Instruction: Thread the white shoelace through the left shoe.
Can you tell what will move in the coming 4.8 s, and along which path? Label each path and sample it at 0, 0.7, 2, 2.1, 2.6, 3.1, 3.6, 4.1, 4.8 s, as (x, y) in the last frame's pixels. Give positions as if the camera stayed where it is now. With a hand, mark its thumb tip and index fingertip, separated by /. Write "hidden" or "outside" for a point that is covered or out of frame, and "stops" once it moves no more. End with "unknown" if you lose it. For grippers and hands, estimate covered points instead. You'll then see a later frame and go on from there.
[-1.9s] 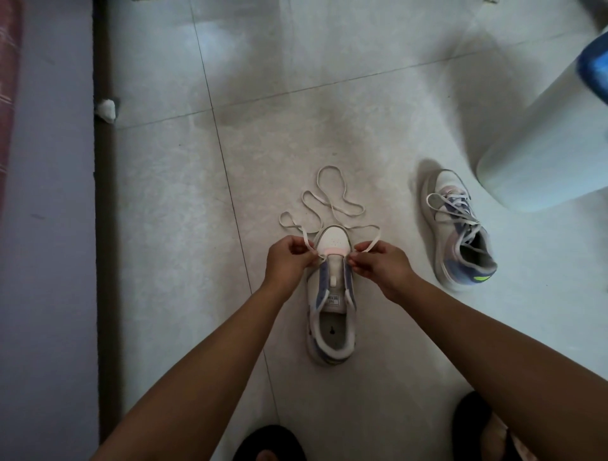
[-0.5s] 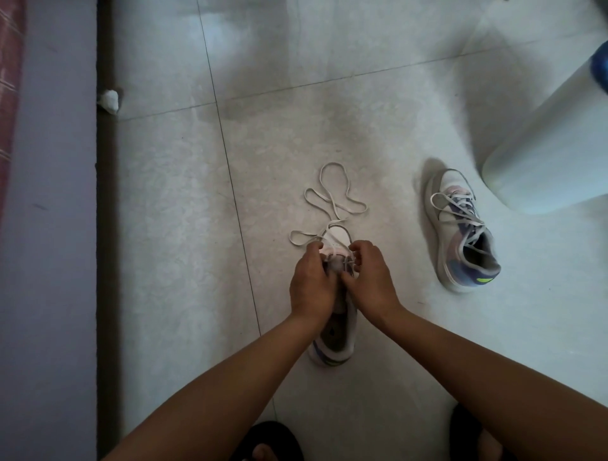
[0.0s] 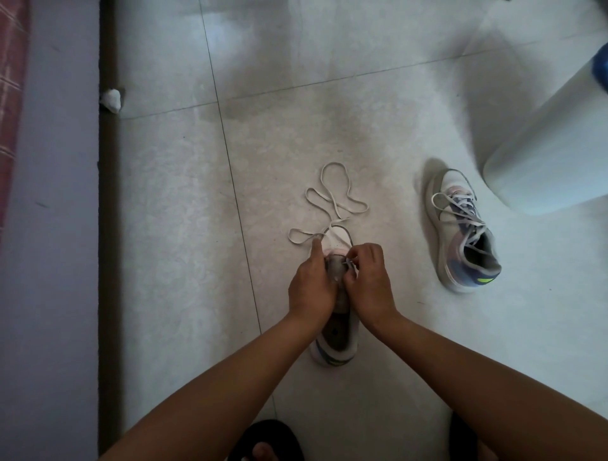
white and blue sneaker: (338, 297) (333, 295) (331, 297) (334, 302) (321, 276) (333, 281) (337, 280) (320, 267) (335, 268)
white shoelace: (333, 206) (332, 205) (326, 203) (326, 204) (330, 216) (329, 209) (333, 208) (340, 235) (336, 254)
left hand: (335, 264)/(319, 230) (319, 265)/(317, 253) (330, 287)/(313, 261) (331, 285)/(325, 262) (310, 260)/(315, 249) (325, 248)/(332, 250) (336, 261)/(321, 244) (330, 293)/(303, 274) (332, 260)/(352, 273)
right hand: (351, 269)/(349, 256) (352, 275)/(346, 263) (343, 287)/(339, 276) (342, 290)/(339, 279) (329, 279)/(328, 276) (333, 247)/(332, 245) (327, 243)/(327, 243) (339, 312)/(343, 320) (363, 258)/(350, 268)

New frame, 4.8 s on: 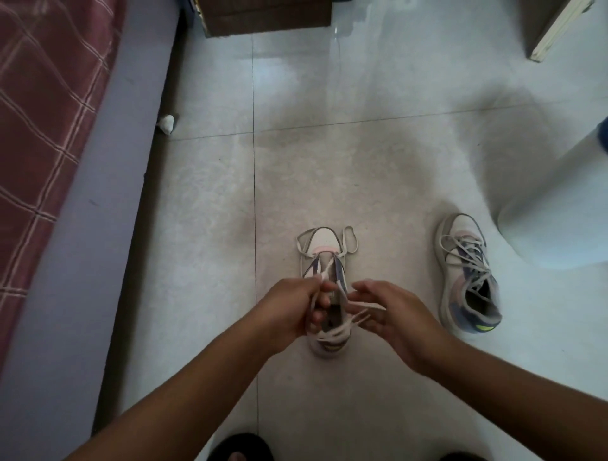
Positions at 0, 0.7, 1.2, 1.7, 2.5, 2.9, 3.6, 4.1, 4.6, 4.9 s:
white and blue sneaker: (328, 290) (324, 287) (332, 312) (338, 312) (340, 319) (340, 320) (342, 314) (318, 284) stops
white shoelace: (331, 278) (331, 271) (336, 293) (340, 296) (343, 300) (340, 299) (349, 307) (329, 325) (325, 332) (328, 340)
left hand: (326, 283)/(342, 297) (332, 303)/(318, 297) (290, 261)/(290, 274) (314, 261)/(311, 267) (324, 263)/(318, 268) (316, 266)/(312, 270) (353, 343)/(317, 304) (343, 300)/(309, 277) (289, 256)/(295, 262) (309, 243)/(306, 238)
right hand: (355, 285)/(343, 293) (330, 301)/(322, 310) (362, 330)/(358, 346) (365, 339)/(361, 353) (363, 344)/(357, 358) (359, 331)/(354, 346) (353, 352)/(349, 356) (330, 408)/(336, 442) (348, 300)/(357, 316) (317, 245)/(325, 244)

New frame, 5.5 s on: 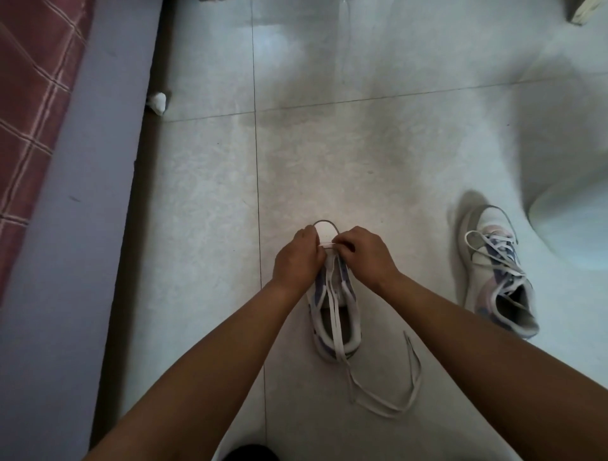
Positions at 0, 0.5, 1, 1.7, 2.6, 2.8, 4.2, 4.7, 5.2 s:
white and blue sneaker: (333, 292) (334, 291) (334, 292) (326, 286) (332, 286) (331, 286) (340, 303) stops
white shoelace: (342, 354) (344, 353) (344, 355) (334, 305) (348, 323) (341, 324) (360, 333) (383, 311) (412, 345)
left hand: (320, 241)/(316, 241) (320, 245)/(316, 242) (320, 248)/(317, 248) (320, 303)/(302, 279) (363, 330)/(315, 288) (356, 326)/(315, 287) (305, 293)/(310, 313) (185, 160)/(208, 199) outside/(7, 45)
right hand: (339, 240)/(334, 241) (343, 246)/(336, 237) (340, 243)/(340, 245) (328, 308)/(342, 285) (351, 336)/(349, 360) (338, 340)/(348, 364) (424, 338)/(419, 340) outside outside

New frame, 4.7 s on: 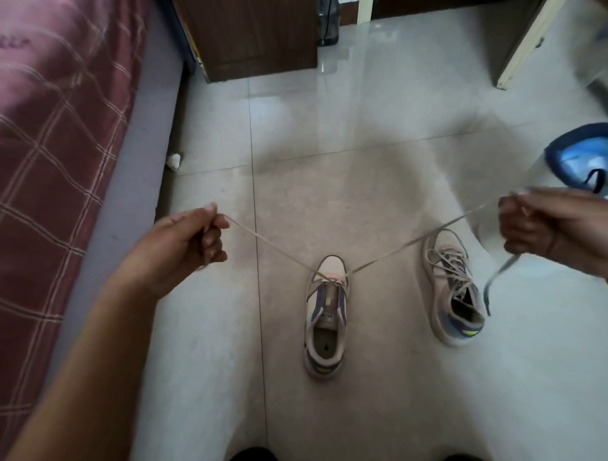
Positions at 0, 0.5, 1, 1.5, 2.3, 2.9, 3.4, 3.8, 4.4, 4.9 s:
left hand: (210, 200)/(225, 222) (116, 136)/(136, 149) (297, 285)/(308, 285) (299, 270)/(307, 269) (314, 283)/(311, 278) (321, 287)/(321, 284) (332, 304)/(326, 284) (315, 290)/(314, 277) (318, 289)/(312, 281) (338, 308)/(320, 285)
right hand: (503, 188)/(476, 208) (537, 147)/(545, 157) (353, 287)/(350, 291) (350, 279)/(348, 277) (347, 292)/(353, 285) (341, 285)/(345, 296) (339, 286)/(340, 285) (340, 291)/(336, 284) (334, 296)/(334, 293) (329, 288)/(327, 289)

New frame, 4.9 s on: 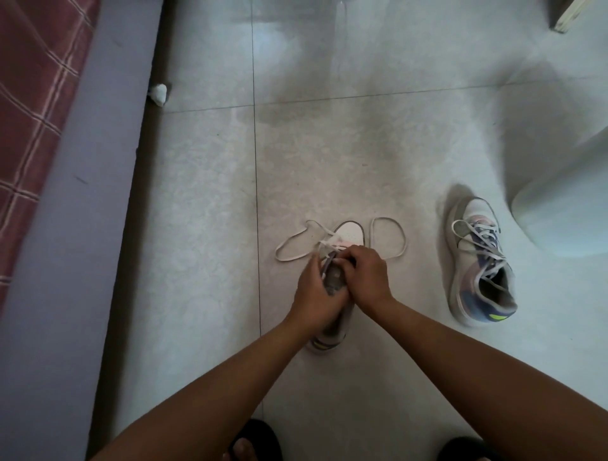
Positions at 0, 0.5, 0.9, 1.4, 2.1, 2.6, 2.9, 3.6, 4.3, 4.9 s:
white and blue sneaker: (334, 283) (331, 268) (334, 279) (333, 282) (333, 276) (331, 295) (331, 297) (332, 298) (334, 301) (334, 305)
white shoelace: (334, 245) (329, 253) (343, 281) (342, 283) (337, 358) (356, 344) (362, 342) (364, 343) (347, 306) (353, 323)
left hand: (351, 282)/(330, 253) (342, 308)/(328, 280) (320, 278)/(340, 293) (338, 344)/(311, 345) (354, 291)/(316, 282) (331, 320)/(309, 305) (326, 263)/(320, 258) (327, 271)/(326, 265) (356, 321)/(314, 270) (328, 307)/(323, 295)
right hand: (340, 257)/(338, 259) (317, 302)/(311, 308) (334, 366)/(327, 365) (343, 285)/(329, 294) (340, 450)/(374, 433) (352, 256)/(355, 256) (338, 263)/(343, 259) (344, 269)/(349, 271) (349, 316)/(354, 321) (350, 330)/(344, 341)

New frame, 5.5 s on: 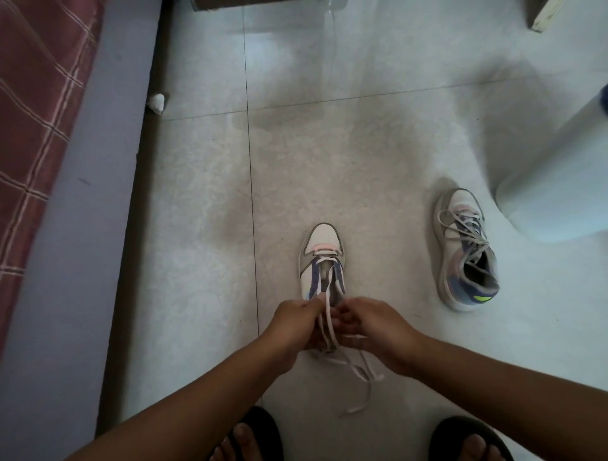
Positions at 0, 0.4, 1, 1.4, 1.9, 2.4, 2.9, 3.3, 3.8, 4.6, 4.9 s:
white and blue sneaker: (323, 284) (323, 284) (323, 284) (323, 284) (327, 292) (321, 297) (323, 297) (307, 284) stops
white shoelace: (332, 328) (333, 325) (329, 275) (331, 272) (335, 272) (333, 275) (324, 260) (294, 246) (292, 251) stops
left hand: (325, 297)/(341, 314) (325, 333)/(329, 352) (295, 261)/(295, 273) (241, 268)/(234, 266) (331, 266)/(322, 262) (317, 266)/(308, 280) (236, 180)/(246, 208) (159, 121)/(174, 153) (78, 141)/(117, 153) (264, 249)/(267, 248) (266, 247)/(269, 246)
right hand: (337, 296)/(324, 312) (321, 289)/(316, 301) (362, 287)/(360, 288) (440, 310)/(446, 327) (333, 275)/(344, 271) (371, 270)/(375, 284) (482, 148)/(485, 172) outside (416, 143)/(411, 139) (317, 251)/(320, 245) (317, 255)/(316, 251)

